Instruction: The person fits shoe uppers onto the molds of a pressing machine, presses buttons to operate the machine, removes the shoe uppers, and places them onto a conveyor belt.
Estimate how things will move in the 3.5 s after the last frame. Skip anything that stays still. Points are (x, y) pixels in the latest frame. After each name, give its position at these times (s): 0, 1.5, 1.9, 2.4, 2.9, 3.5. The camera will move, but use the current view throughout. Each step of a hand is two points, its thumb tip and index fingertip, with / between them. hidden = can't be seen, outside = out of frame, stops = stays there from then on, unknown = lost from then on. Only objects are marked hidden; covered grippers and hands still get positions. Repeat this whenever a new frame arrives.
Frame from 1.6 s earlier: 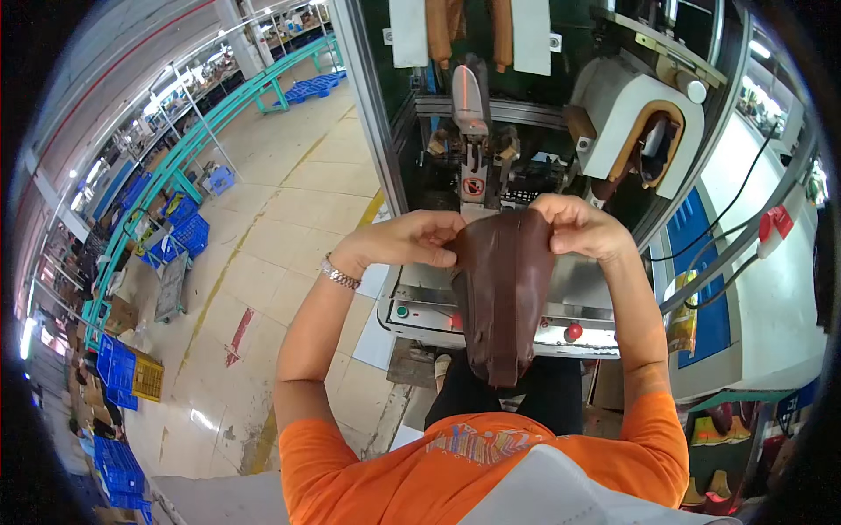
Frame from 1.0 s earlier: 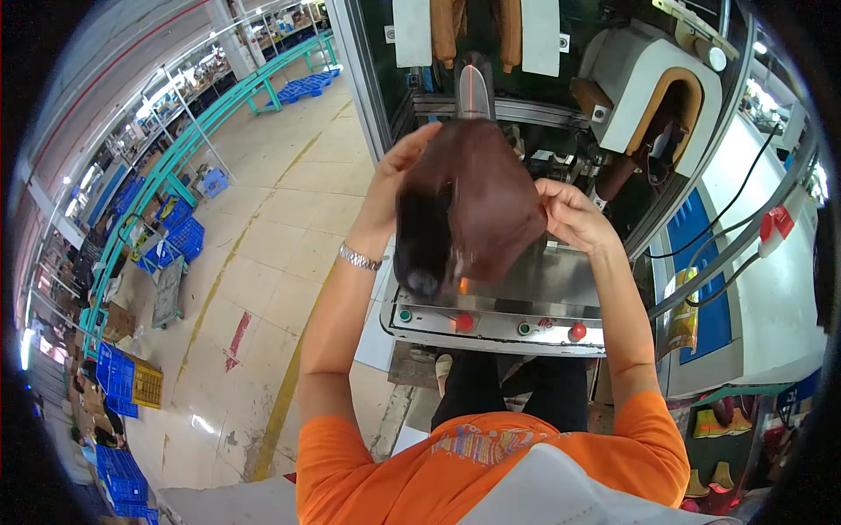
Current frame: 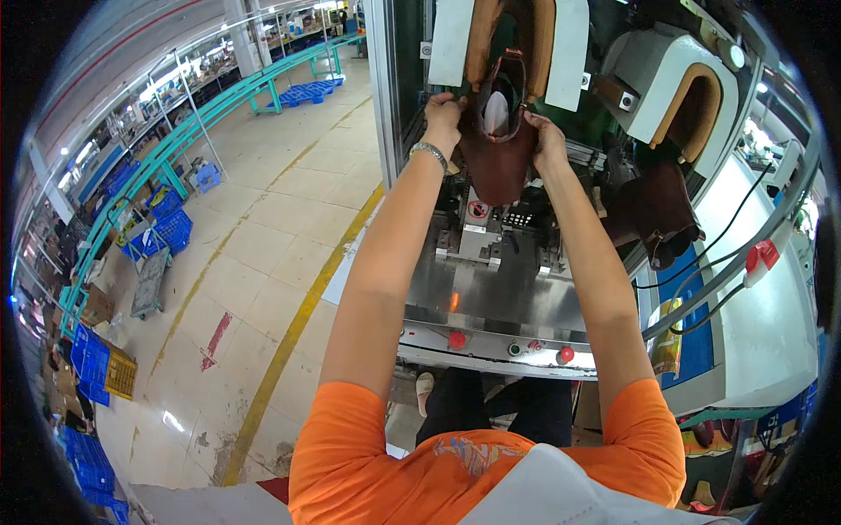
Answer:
brown leather boot upper: (497, 138) (493, 129) (490, 119) (493, 143) stops
brown leather boot upper: (653, 213) (653, 213) (653, 213) (653, 213) (653, 213) (715, 264)
left hand: (464, 101)/(450, 95) (464, 207)/(486, 169) (472, 208)/(492, 170) (475, 231)/(481, 190) (384, 331)/(367, 322) (599, 356)/(585, 311)
right hand: (528, 117)/(527, 111) (494, 183)/(481, 184) (492, 188)/(481, 187) (501, 219)/(495, 222) (691, 261)/(702, 240) (731, 289)/(740, 267)

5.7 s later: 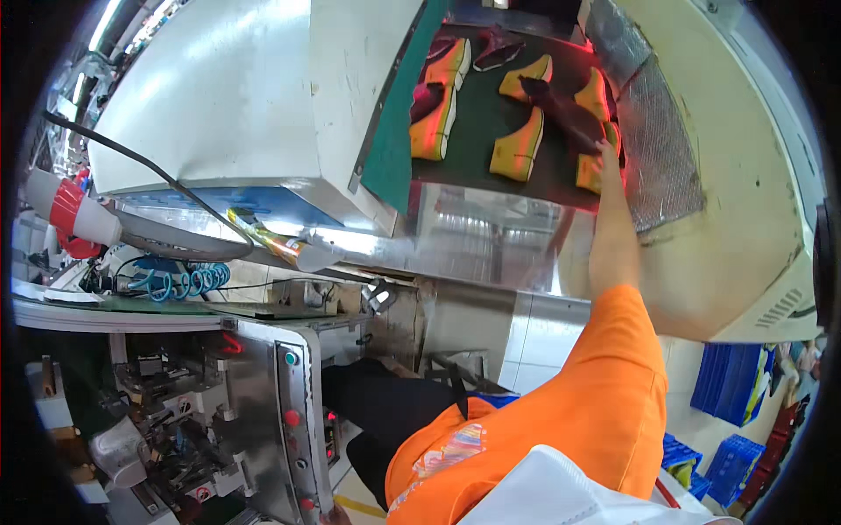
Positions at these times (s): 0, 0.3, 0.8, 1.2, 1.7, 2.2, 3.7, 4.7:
brown leather boot upper: (568, 115) (571, 102) (506, 322) outside outside outside (117, 449) (119, 433)
left hand: (322, 510)/(323, 501) (337, 500)/(332, 496) (328, 499)/(334, 490) (251, 501)/(250, 468) (248, 469)/(231, 454) (205, 508)/(200, 488) (173, 460)/(146, 452) (194, 453)/(159, 449)
right hand: (592, 143)/(600, 140) (604, 119)/(606, 113) (535, 181)/(521, 171) (343, 494)/(310, 487) (214, 434)/(208, 418) (184, 447)/(184, 443) (168, 378)/(169, 387) (177, 362)/(178, 375)

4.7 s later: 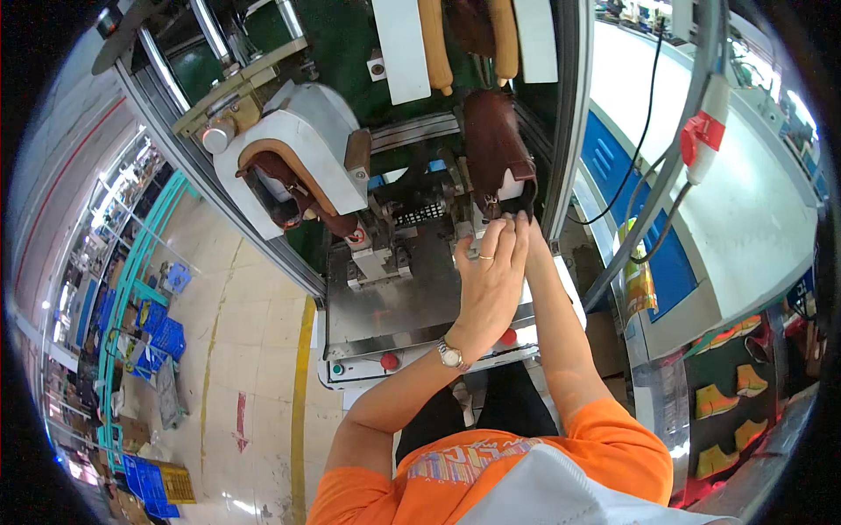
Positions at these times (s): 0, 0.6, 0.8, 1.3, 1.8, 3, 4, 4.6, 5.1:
brown leather boot upper: (292, 197) (292, 197) (292, 197) (292, 197) (292, 197) (292, 197) (262, 224) (398, 307) (678, 402)
brown leather boot upper: (497, 151) (496, 150) (496, 150) (483, 117) (479, 114) (488, 144) stops
left hand: (515, 262)/(526, 222) (530, 276)/(545, 238) (525, 272)/(538, 239) (513, 179)/(502, 140) (509, 167)/(497, 130) (300, 223)/(304, 221) (203, 254)/(201, 245) (306, 304)/(273, 298) (473, 398)/(483, 383)
right hand: (505, 199)/(491, 200) (564, 304)/(582, 288) (559, 319)/(581, 299) (569, 313)/(587, 301) (568, 314)/(586, 303) (575, 303)/(587, 296) (581, 332)/(582, 321) (525, 372)/(531, 356) (703, 391)/(706, 384)

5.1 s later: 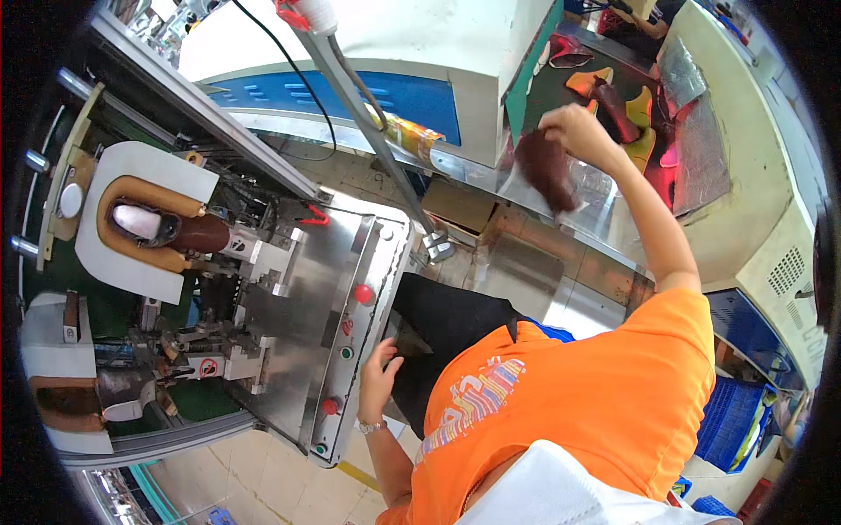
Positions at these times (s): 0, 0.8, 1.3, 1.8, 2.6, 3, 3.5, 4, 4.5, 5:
brown leather boot upper: (545, 167) (540, 85) (540, 85) (540, 85) (540, 85) (540, 85) hidden hidden hidden hidden
brown leather boot upper: (615, 112) (615, 112) (603, 103) (582, 94) (294, 346) (286, 418) (162, 417) (143, 383) (145, 365) (144, 421)
left hand: (400, 361)/(393, 342) (329, 420)/(337, 406) (321, 430)/(329, 420) (377, 348)/(408, 330) (345, 395)/(296, 355) (251, 427)/(265, 426) (141, 432)/(128, 421) (122, 395)/(118, 396) (130, 385)/(121, 381) (153, 442)/(133, 423)
right hand: (552, 137)/(546, 129) (619, 140)/(624, 140) (638, 112)/(622, 110) (686, 118)/(621, 86) (308, 286)/(290, 288) (277, 328)/(281, 330) (138, 366)/(137, 370) (118, 339)/(118, 339) (117, 326)/(121, 324) (194, 367)/(192, 373)

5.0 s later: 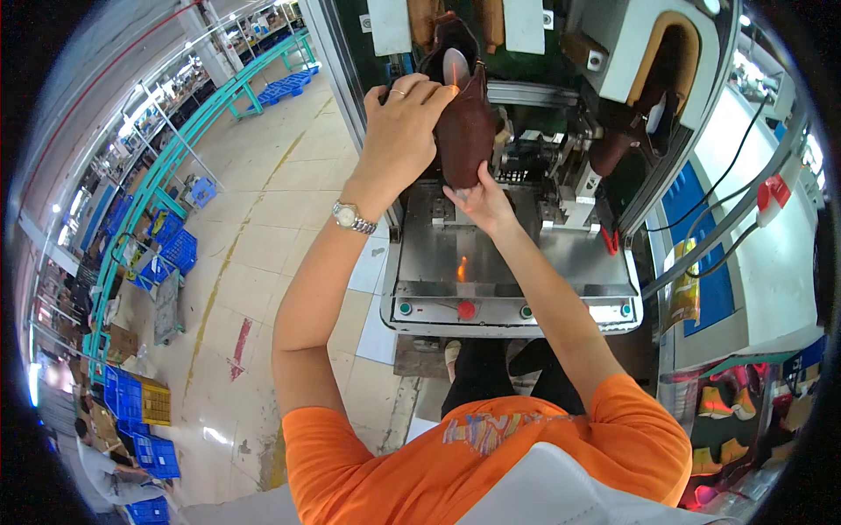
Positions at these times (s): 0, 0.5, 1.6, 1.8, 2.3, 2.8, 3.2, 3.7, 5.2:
brown leather boot upper: (640, 131) (640, 131) (640, 131) (640, 131) (640, 131) (640, 131) (640, 131) (701, 150) (621, 326)
brown leather boot upper: (460, 112) (461, 88) (459, 83) (452, 81) (461, 105) stops
left hand: (423, 121)/(449, 93) (442, 159)/(466, 128) (458, 162)/(475, 137) (451, 161)/(466, 134) (375, 296)/(380, 303) (399, 312)/(378, 308) (439, 272)/(441, 271) (619, 298)/(591, 240) (593, 350)/(614, 321)
right hand: (484, 162)/(465, 157) (485, 144)/(473, 142) (481, 157)/(468, 153) (476, 153)/(461, 150) (542, 270)/(535, 262) (616, 289)/(613, 284) (689, 174)/(701, 152) (744, 198)/(757, 183) (679, 353)/(671, 335)

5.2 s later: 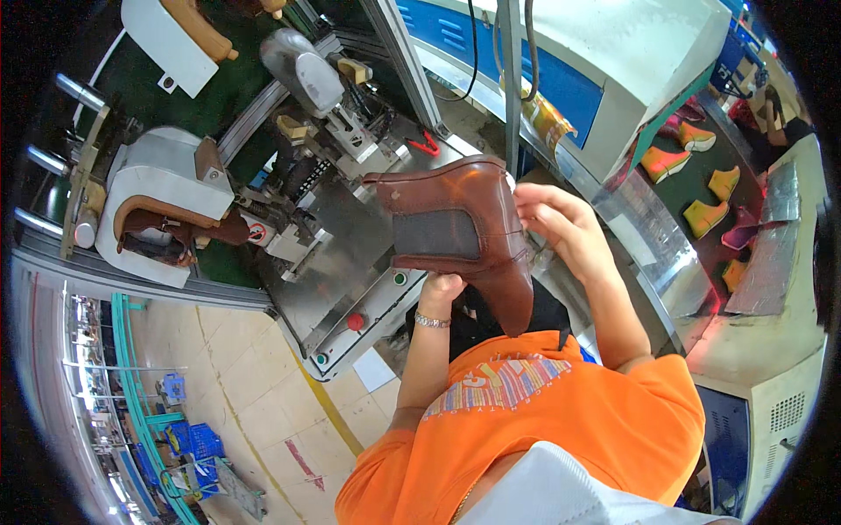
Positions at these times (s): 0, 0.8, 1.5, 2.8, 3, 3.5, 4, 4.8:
brown leather boot upper: (467, 230) (450, 273) (457, 313) (715, 190) (736, 157) (719, 152) stops
left hand: (454, 279)/(464, 226) (419, 248)/(411, 195) (422, 276)/(405, 240) (417, 271)/(425, 277) (410, 265)/(417, 280) (449, 300)/(448, 307) (413, 313)/(418, 330) (339, 355)/(348, 351)
right hand: (541, 208)/(520, 195) (465, 244)/(445, 219) (445, 263)/(428, 229) (728, 182)/(733, 186) (718, 146)/(719, 156) (566, 254)/(564, 247) (620, 254)/(619, 250) (724, 219)/(722, 222)

